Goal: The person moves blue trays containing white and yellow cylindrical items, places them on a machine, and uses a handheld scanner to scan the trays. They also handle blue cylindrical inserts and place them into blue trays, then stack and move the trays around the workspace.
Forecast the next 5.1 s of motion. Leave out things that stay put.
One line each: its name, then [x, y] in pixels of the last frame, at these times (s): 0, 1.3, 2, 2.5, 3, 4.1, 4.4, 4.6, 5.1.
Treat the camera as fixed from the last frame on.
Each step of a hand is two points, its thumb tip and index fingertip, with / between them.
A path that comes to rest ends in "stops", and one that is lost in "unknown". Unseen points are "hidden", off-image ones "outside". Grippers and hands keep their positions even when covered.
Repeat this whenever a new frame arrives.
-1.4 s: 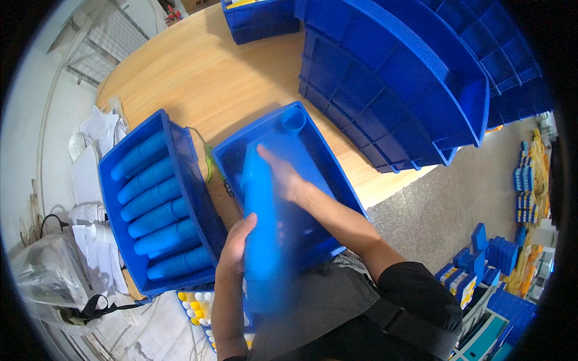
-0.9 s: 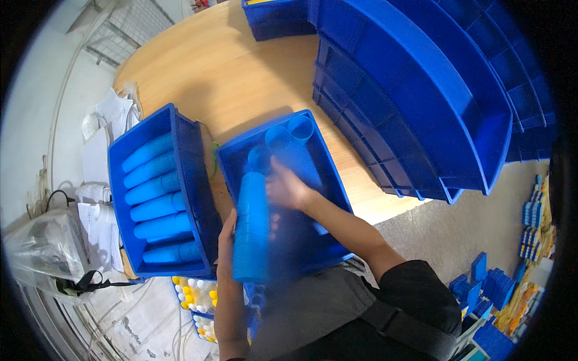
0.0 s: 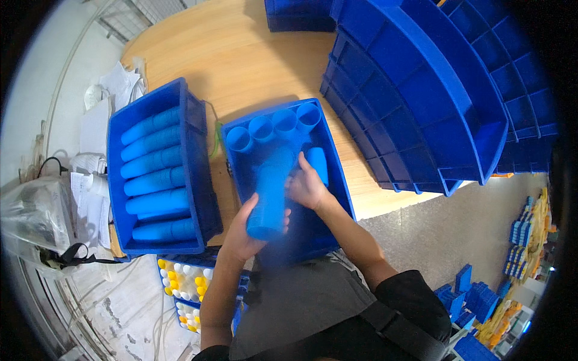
stack of blue cups: [270, 199] [266, 191] [268, 167] hidden hidden hidden hidden hidden hidden
stack of blue cups: [157, 202] [157, 202] [157, 202] [157, 202] [157, 202] [159, 178] [163, 173] [162, 171] [239, 270]
left hand: [253, 193]/[279, 198] [258, 192]/[256, 188] [254, 166]/[252, 156] [261, 190]/[262, 184] [280, 168]/[277, 163] [135, 187]/[146, 189] [155, 160]/[139, 173] [158, 154]/[140, 155] [227, 260]/[249, 250]
right hand: [295, 156]/[272, 167] [275, 163]/[266, 155] [296, 157]/[300, 152] [317, 154]/[318, 142] [336, 148]/[331, 139] [238, 211]/[233, 202] [245, 224]/[240, 215] [256, 228]/[251, 218] [260, 200]/[245, 206]

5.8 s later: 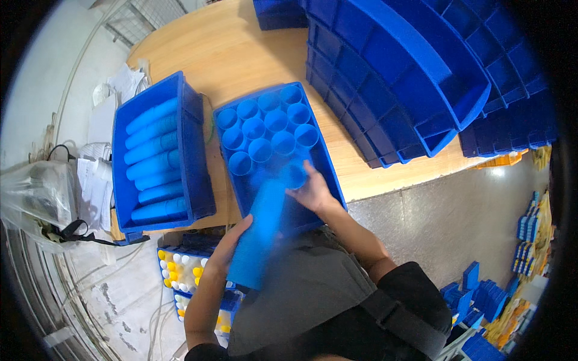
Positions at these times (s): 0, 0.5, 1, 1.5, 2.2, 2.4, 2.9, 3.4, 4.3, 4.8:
stack of blue cups: [258, 233] [253, 233] [251, 255] [260, 255] [259, 237] [255, 221] hidden hidden hidden hidden
stack of blue cups: [160, 211] [160, 211] [160, 211] [160, 211] [160, 211] [160, 211] [169, 205] [143, 231] [268, 223] [208, 247]
left hand: [245, 217]/[267, 223] [239, 224]/[254, 231] [247, 259]/[241, 251] [249, 246]/[249, 237] [244, 234]/[255, 218] [245, 215]/[250, 204] [156, 216]/[158, 198] [170, 225]/[154, 196] [301, 223]/[285, 208] [241, 246]/[217, 214]
right hand: [297, 163]/[278, 172] [266, 192]/[253, 201] [262, 196]/[256, 204] [293, 255]/[278, 225] [310, 221]/[305, 188] [301, 217]/[296, 186] [283, 208]/[274, 190] [246, 228]/[244, 200] [303, 234]/[305, 202] [291, 228]/[299, 195]

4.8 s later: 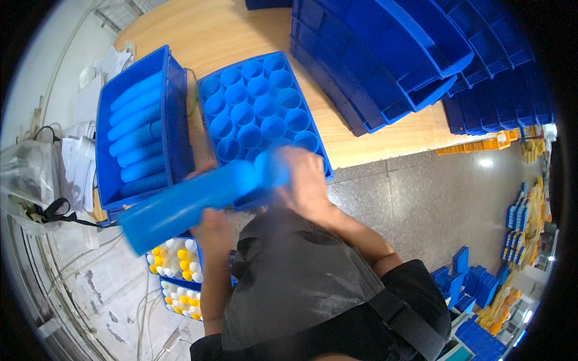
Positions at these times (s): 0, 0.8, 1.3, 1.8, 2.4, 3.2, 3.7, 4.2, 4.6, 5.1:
blue plastic tray: [262, 126] [262, 126] [251, 125] [239, 221] [264, 346] [225, 351] hidden hidden hidden hidden
blue plastic tray: [402, 27] [402, 27] [402, 27] [402, 27] [402, 27] [402, 27] [402, 27] outside [270, 62] [254, 129]
stack of blue cups: [185, 206] [130, 193] [253, 190] [236, 174] [230, 314] [244, 339] [239, 305] [210, 247] [153, 172] [183, 131]
left hand: [219, 201]/[195, 171] [151, 195]/[141, 175] [270, 213]/[276, 212] [234, 257]/[235, 251] [295, 348]/[295, 347] [255, 340]/[257, 331] [235, 303]/[236, 294] [216, 255]/[209, 250] [146, 198]/[150, 182] [174, 154]/[174, 137]
right hand: [274, 190]/[281, 151] [244, 204]/[238, 161] [289, 195]/[268, 166] [263, 187]/[253, 146] [249, 309]/[230, 295] [258, 332]/[243, 328] [253, 278]/[239, 263] [379, 36]/[384, 34] [265, 144]/[256, 123] [219, 145]/[229, 139]

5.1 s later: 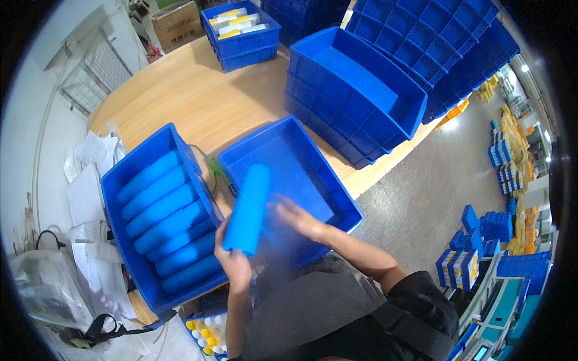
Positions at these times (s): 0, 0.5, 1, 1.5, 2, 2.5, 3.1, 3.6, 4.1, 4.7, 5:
stack of blue cups: [247, 209] [261, 181] [252, 183] [245, 179] hidden hidden hidden hidden hidden hidden hidden
stack of blue cups: [170, 227] [170, 227] [170, 227] [170, 227] [170, 229] [176, 233] [260, 257] [277, 237] [281, 230] [278, 245] [299, 235]
left hand: [237, 234]/[229, 218] [245, 200]/[248, 175] [237, 202]/[236, 192] [233, 182]/[233, 171] [182, 219]/[168, 221] [147, 233]/[152, 233] [243, 219]/[266, 224] [264, 219]/[280, 225] [271, 214]/[288, 221] [269, 238]/[282, 242] [293, 233]/[304, 239]
right hand: [276, 212]/[273, 204] [275, 146]/[258, 159] [263, 151]/[249, 162] [298, 154]/[286, 173] [296, 150]/[277, 162] [251, 173]/[248, 176] [267, 165]/[249, 186] [286, 177]/[272, 189] [294, 181]/[279, 200] [278, 202]/[265, 222] [320, 179]/[302, 194]

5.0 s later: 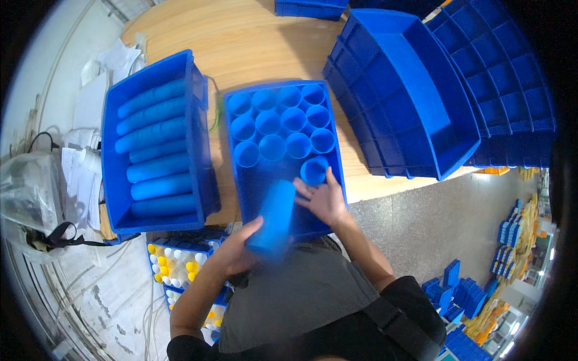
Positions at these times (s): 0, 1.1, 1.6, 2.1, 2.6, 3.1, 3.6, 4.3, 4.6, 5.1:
stack of blue cups: [151, 135] [151, 135] [159, 137] [221, 266] [273, 278] [257, 271] [242, 280] [271, 261] [264, 275] [275, 278]
left hand: [261, 215]/[276, 222] [190, 185]/[191, 167] [147, 147]/[141, 129] [221, 245]/[212, 218] [276, 258]/[284, 254] [253, 260]/[265, 258] [235, 275]/[251, 268] [262, 256]/[266, 255] [259, 277]/[260, 261] [248, 279]/[254, 266]
right hand: [323, 169]/[298, 173] [287, 189]/[275, 190] [293, 211]/[285, 207] [276, 216]/[251, 213] [318, 197]/[293, 204] [275, 228]/[260, 236] [269, 221]/[257, 222] [291, 250]/[280, 235] [288, 251]/[281, 233] [305, 227]/[310, 228]

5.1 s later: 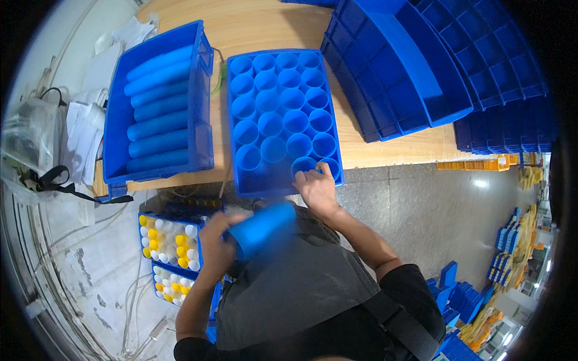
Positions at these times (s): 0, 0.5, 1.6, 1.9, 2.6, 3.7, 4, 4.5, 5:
blue plastic tray: [284, 120] [284, 120] [283, 143] [263, 244] [246, 337] [224, 338] stops
stack of blue cups: [262, 229] [232, 202] [289, 177] [252, 233] [227, 327] [161, 156] hidden hidden hidden
left hand: [233, 230]/[240, 210] [209, 195]/[218, 183] [261, 205]/[260, 194] [242, 290]/[237, 288] [270, 345]/[271, 345] [358, 288]/[360, 283] [367, 295]/[368, 290] [431, 275]/[432, 270] [444, 281]/[443, 277]
right hand: [297, 184]/[303, 185] [305, 174]/[314, 181] [297, 185]/[289, 146] [267, 232]/[249, 194] [238, 325]/[221, 314] [144, 199]/[127, 193] [231, 282]/[220, 282] [384, 319]/[380, 321] [410, 325]/[406, 326]

